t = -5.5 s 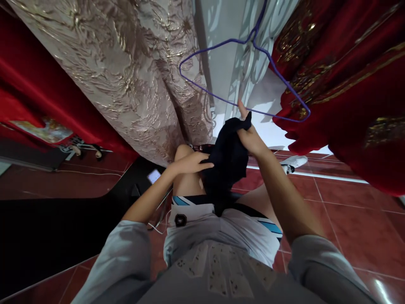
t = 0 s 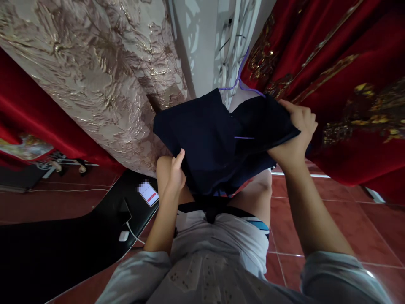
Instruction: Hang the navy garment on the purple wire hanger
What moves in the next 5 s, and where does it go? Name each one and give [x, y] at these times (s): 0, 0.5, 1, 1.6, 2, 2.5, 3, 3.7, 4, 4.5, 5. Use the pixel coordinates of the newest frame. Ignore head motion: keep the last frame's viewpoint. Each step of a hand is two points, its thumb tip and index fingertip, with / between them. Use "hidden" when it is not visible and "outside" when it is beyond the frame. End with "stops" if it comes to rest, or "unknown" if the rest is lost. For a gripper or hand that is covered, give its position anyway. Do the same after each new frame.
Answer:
navy garment: [220, 144] [223, 143] [235, 131] [240, 135] [231, 130] [229, 128] [233, 123] [235, 121] [234, 122] [235, 126] [246, 126]
purple wire hanger: [237, 105] [240, 101] [266, 85] [252, 90] [247, 91] [241, 94] [244, 92] [253, 88] stops
left hand: [183, 149]/[185, 141] [196, 158]/[190, 148] [201, 161]/[198, 150] [200, 163]/[189, 154] [199, 166]/[187, 157] [224, 174]/[224, 164] [223, 169]/[223, 168] [231, 171]/[225, 167] [230, 177]/[225, 166] [227, 171]/[227, 166] [235, 129]/[237, 113]
right hand: [265, 132]/[280, 103] [270, 130]/[285, 102] [287, 122]/[312, 92] [275, 140]/[289, 115] [223, 161]/[223, 164] [224, 171]/[222, 166] [228, 168]/[229, 166] [230, 166]/[229, 173] [229, 169]/[229, 177] [257, 119]/[250, 130] [255, 110]/[252, 124]

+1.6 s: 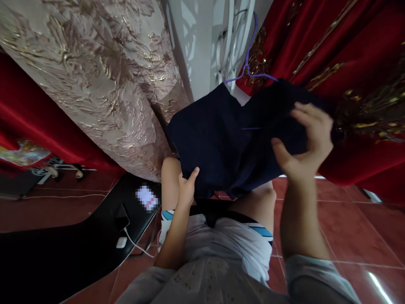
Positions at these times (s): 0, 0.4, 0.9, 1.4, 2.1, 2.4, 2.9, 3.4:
navy garment: [237, 139] [228, 134] [226, 132] [230, 127] [232, 125] [231, 127] [232, 130] [242, 131]
purple wire hanger: [247, 97] [242, 98] [236, 101] [239, 99] [247, 95] stops
left hand: [199, 167]/[187, 158] [198, 170]/[186, 161] [222, 177]/[222, 168] [222, 173]/[222, 171] [229, 174]/[223, 170] [229, 180]/[223, 169] [225, 175]/[225, 169] [231, 133]/[233, 119]
right hand: [270, 144]/[282, 120] [221, 165]/[222, 168] [222, 174]/[220, 169] [226, 171]/[227, 170] [228, 169]/[227, 176] [227, 172]/[227, 180] [253, 124]/[247, 134] [250, 115]/[247, 129]

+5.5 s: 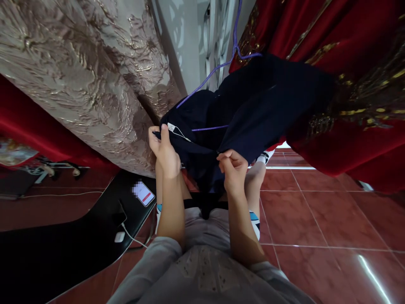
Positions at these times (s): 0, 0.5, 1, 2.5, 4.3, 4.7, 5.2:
navy garment: [231, 122] [229, 122] [215, 149] [213, 161] [223, 128] [248, 103] [189, 171]
purple wire hanger: [229, 89] [226, 89] [212, 86] [212, 86] [225, 87] [272, 28] [190, 150]
left hand: [162, 123]/[160, 137] [155, 124]/[158, 130] [188, 143]/[185, 142] [193, 169]/[189, 168] [175, 91]/[181, 86] [198, 86]/[201, 67] [184, 151]/[188, 158]
right hand: [219, 156]/[220, 163] [209, 158]/[209, 165] [213, 158]/[215, 166] [230, 123]/[228, 123] [322, 79]/[281, 102] [345, 89]/[334, 113] [228, 147]/[226, 127]

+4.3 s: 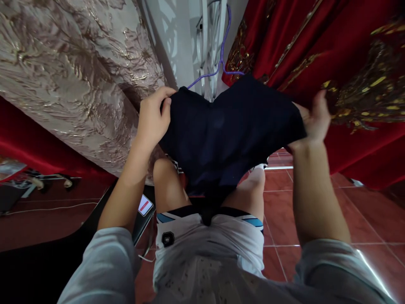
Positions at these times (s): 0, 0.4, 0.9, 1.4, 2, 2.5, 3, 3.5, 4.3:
navy garment: [221, 133] [245, 110] [190, 179] [208, 133] [215, 125] [217, 134] [218, 132] [214, 131] [208, 129]
purple wire hanger: [221, 95] [266, 40] [190, 157] [195, 87] [209, 75] [212, 94] [206, 96] stops
left hand: [173, 99]/[178, 95] [196, 96]/[199, 77] [184, 159]/[188, 165] [158, 120]/[164, 106] [200, 150]/[206, 140] [208, 157]/[208, 158] [210, 166]/[196, 157] [208, 170]/[202, 158] [214, 162]/[212, 158]
right hand: [312, 86]/[275, 107] [336, 96]/[326, 118] [227, 152]/[224, 132] [292, 55]/[289, 84] [321, 55]/[309, 91] [298, 99]/[290, 103] [210, 169]/[212, 168] [209, 169]/[210, 168] [216, 96]/[212, 110]

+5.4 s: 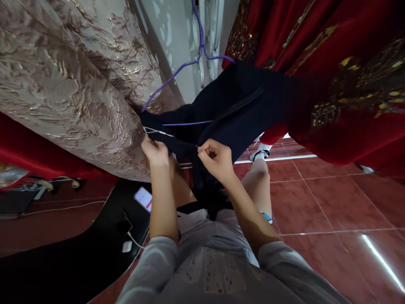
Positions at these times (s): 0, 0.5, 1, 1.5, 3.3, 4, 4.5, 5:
navy garment: [225, 118] [207, 182] [209, 152] [201, 150] [243, 102] [170, 201] [216, 119] [217, 120]
purple wire hanger: [201, 86] [201, 86] [201, 86] [201, 86] [212, 62] [181, 144] [240, 56] [228, 80]
left hand: [144, 126]/[151, 124] [206, 154]/[204, 151] [182, 156]/[184, 155] [157, 153]/[166, 153] [176, 79]/[171, 78] [215, 127]/[196, 135] [156, 124]/[168, 116] unknown
right hand: [201, 151]/[203, 157] [202, 163]/[199, 159] [227, 114]/[232, 122] [207, 113]/[212, 120] outside/[311, 25] [205, 143]/[207, 103] [264, 104]/[297, 44] [249, 123]/[258, 108]

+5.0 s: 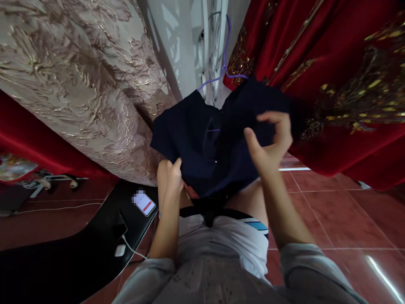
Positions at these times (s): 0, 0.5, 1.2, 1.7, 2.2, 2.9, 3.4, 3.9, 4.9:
navy garment: [216, 129] [217, 130] [214, 131] [220, 133] [224, 139] [214, 160] [208, 148] [232, 140] [256, 113]
purple wire hanger: [224, 97] [224, 97] [224, 97] [224, 97] [224, 97] [224, 97] [237, 101] [228, 96] [266, 48]
right hand: [243, 133]/[251, 121] [215, 166]/[215, 179] [230, 89]/[225, 110] [220, 130]/[222, 137] [229, 159]/[227, 165] [214, 122]/[213, 120] [237, 127]/[244, 136] [297, 102]/[295, 108] outside/[327, 93]

